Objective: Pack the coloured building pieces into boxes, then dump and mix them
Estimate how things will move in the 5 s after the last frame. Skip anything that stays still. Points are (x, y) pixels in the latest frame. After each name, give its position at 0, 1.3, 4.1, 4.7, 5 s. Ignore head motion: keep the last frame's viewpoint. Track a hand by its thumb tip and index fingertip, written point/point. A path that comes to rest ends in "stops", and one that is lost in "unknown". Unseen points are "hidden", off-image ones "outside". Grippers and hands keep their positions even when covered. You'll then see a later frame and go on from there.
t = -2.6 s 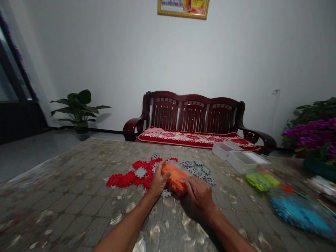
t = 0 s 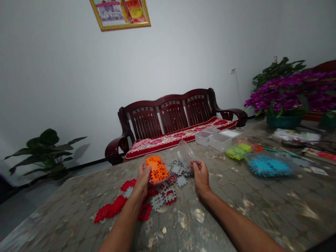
clear plastic box: (156, 171) (153, 159) (190, 179) (186, 171) (170, 168)
clear plastic lid: (186, 155) (192, 154) (190, 175) (188, 167) (171, 164)
orange building pieces: (156, 169) (164, 171) (158, 172) stops
clear plastic box: (269, 167) (269, 167) (269, 167) (269, 167) (261, 165)
clear plastic lid: (270, 162) (270, 162) (270, 162) (270, 162) (260, 159)
blue building pieces: (269, 166) (269, 166) (269, 166) (269, 166) (260, 165)
left hand: (150, 165)/(143, 161) (153, 160)/(149, 151) (188, 173)/(185, 166) (179, 174)/(178, 172) (162, 173)/(166, 170)
right hand: (194, 163)/(194, 163) (198, 160)/(199, 161) (194, 163)/(192, 160) (223, 149)/(222, 146) (268, 150)/(273, 144)

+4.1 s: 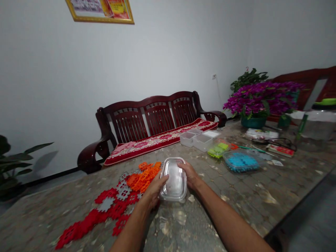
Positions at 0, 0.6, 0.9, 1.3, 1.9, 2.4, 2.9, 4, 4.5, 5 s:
clear plastic box: (173, 181) (169, 173) (152, 172) (152, 173) (160, 182) (169, 193) (207, 188) (232, 170) stops
clear plastic lid: (173, 178) (170, 170) (153, 168) (152, 168) (161, 178) (168, 188) (206, 181) (232, 165) stops
orange building pieces: (144, 178) (144, 178) (144, 178) (144, 178) (144, 178) (144, 178) (144, 178) (147, 173) (132, 185) (115, 192)
clear plastic box: (242, 163) (242, 163) (236, 162) (230, 163) (192, 165) (191, 166) (191, 166) (190, 165) (193, 166) (190, 167)
clear plastic lid: (243, 159) (243, 159) (235, 157) (229, 158) (191, 161) (191, 162) (191, 162) (190, 161) (193, 162) (189, 163)
blue building pieces: (242, 162) (242, 162) (235, 162) (230, 163) (192, 165) (191, 165) (191, 165) (190, 165) (193, 166) (189, 166)
left hand: (171, 176)/(169, 168) (161, 178)/(161, 175) (144, 179)/(148, 175) (145, 179)/(147, 173) (152, 182)/(156, 179) (165, 186)/(171, 184) (170, 192)/(171, 188) (144, 187)/(146, 176) (114, 197)/(123, 188) (154, 185)/(159, 175)
right hand: (177, 165)/(176, 162) (204, 149)/(203, 146) (241, 148)/(245, 142) (241, 157)/(247, 154) (201, 158)/(202, 153) (186, 197)/(176, 197) (220, 193)/(214, 193) (195, 171)/(192, 155) (200, 171)/(197, 158) (199, 172)/(195, 160)

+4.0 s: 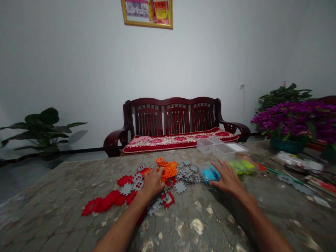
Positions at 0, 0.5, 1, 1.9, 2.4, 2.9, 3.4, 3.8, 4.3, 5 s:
orange building pieces: (165, 170) (149, 177) (134, 179) stops
clear plastic box: (211, 174) (213, 176) (210, 176) (187, 170) (169, 175) (168, 176) (167, 177) (169, 178) (169, 177) (175, 191)
clear plastic lid: (211, 170) (213, 172) (210, 172) (188, 166) (170, 169) (168, 170) (168, 171) (169, 171) (170, 170) (194, 160)
blue building pieces: (211, 174) (213, 175) (209, 175) (188, 169) (169, 174) (167, 175) (167, 175) (169, 178) (170, 176) (174, 189)
left hand: (161, 182)/(164, 172) (135, 184)/(142, 178) (172, 184)/(177, 175) (176, 164)/(173, 158) (160, 171)/(158, 164) (158, 171)/(157, 165) (157, 171)/(156, 165) (162, 168)/(156, 163) (165, 170)/(158, 163) (168, 170)/(167, 168)
right hand: (213, 181)/(212, 164) (219, 184)/(217, 168) (218, 184)/(215, 170) (204, 181)/(198, 175) (175, 186)/(171, 179) (175, 183)/(171, 182) (174, 181)/(172, 186) (178, 174)/(174, 176) (179, 173)/(175, 176) (208, 160)/(205, 163)

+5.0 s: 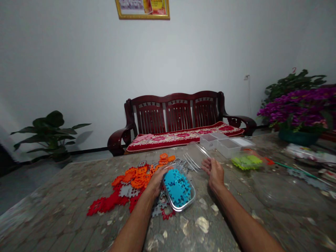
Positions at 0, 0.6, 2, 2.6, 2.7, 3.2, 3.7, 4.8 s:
clear plastic box: (178, 189) hidden (163, 163) (171, 170) (171, 170) (173, 169) (189, 166) (283, 186)
clear plastic lid: (197, 157) (197, 160) (191, 156) (174, 165) (173, 166) (174, 164) (190, 161) (284, 179)
blue building pieces: (177, 188) hidden (176, 171) stops
right hand: (212, 156)/(209, 159) (207, 161)/(208, 163) (199, 164)/(197, 161) (184, 184)/(177, 177) (183, 185)/(176, 178) (181, 186)/(176, 176) (187, 173)/(187, 172) (308, 196)/(293, 187)

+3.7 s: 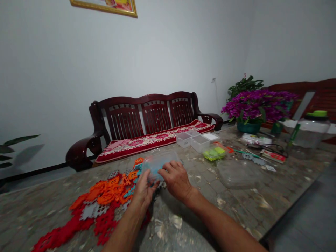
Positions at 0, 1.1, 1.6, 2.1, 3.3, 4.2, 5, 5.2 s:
clear plastic box: (160, 168) (236, 169) (242, 167) stops
clear plastic lid: (161, 162) (236, 163) (243, 162) stops
clear plastic box: (214, 153) (214, 153) (214, 153) (214, 153) (194, 162) (172, 175) (172, 181) (171, 185)
clear plastic lid: (215, 149) (215, 149) (215, 149) (215, 149) (193, 158) (171, 171) (172, 177) (171, 181)
lime green building pieces: (214, 153) (214, 153) (214, 153) (214, 153) (195, 161) (172, 174) (172, 180) (171, 184)
left hand: (150, 170)/(151, 169) (166, 198)/(169, 195) (166, 199)/(170, 197) (159, 193)/(166, 187) (152, 192)/(158, 186) (157, 184)/(157, 173) (155, 191)/(165, 183) (158, 189)/(164, 180)
right hand: (161, 175)/(160, 174) (252, 173)/(244, 168) (210, 189)/(202, 178) (210, 182)/(206, 171) (187, 168)/(182, 163) (185, 167)/(186, 161) (180, 173)/(179, 165) (178, 174)/(176, 167)

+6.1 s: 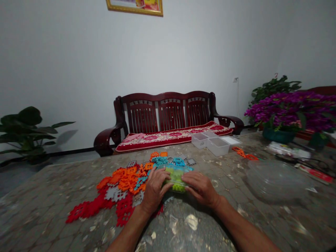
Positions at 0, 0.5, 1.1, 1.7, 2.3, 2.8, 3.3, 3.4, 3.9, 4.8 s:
clear plastic box: (176, 181) (176, 182) (175, 184) (177, 186) (182, 184) (171, 162) (172, 159) (172, 158) (163, 148) (181, 170)
clear plastic lid: (177, 175) (176, 175) (176, 176) (187, 156) (188, 159) (196, 155) (200, 157) (198, 156) (192, 154) (181, 165)
lime green building pieces: (176, 180) (176, 180) (176, 183) (177, 184) (181, 183) (171, 162) (175, 161) (175, 162) (184, 195) (184, 195)
left hand: (169, 181)/(170, 181) (174, 184)/(175, 181) (176, 188)/(174, 187) (169, 178)/(160, 165) (172, 173)/(172, 169) (161, 154)/(163, 150) (161, 153)/(161, 145) (163, 154)/(163, 145) (156, 148)/(152, 140) (163, 161)/(168, 163)
right hand: (187, 189)/(180, 181) (186, 189)/(180, 184) (186, 182)/(184, 188) (204, 162)/(199, 163) (196, 168)/(195, 170) (206, 163)/(205, 165) (200, 166)/(201, 168) (199, 166)/(200, 168) (199, 166)/(201, 166) (201, 181)/(191, 175)

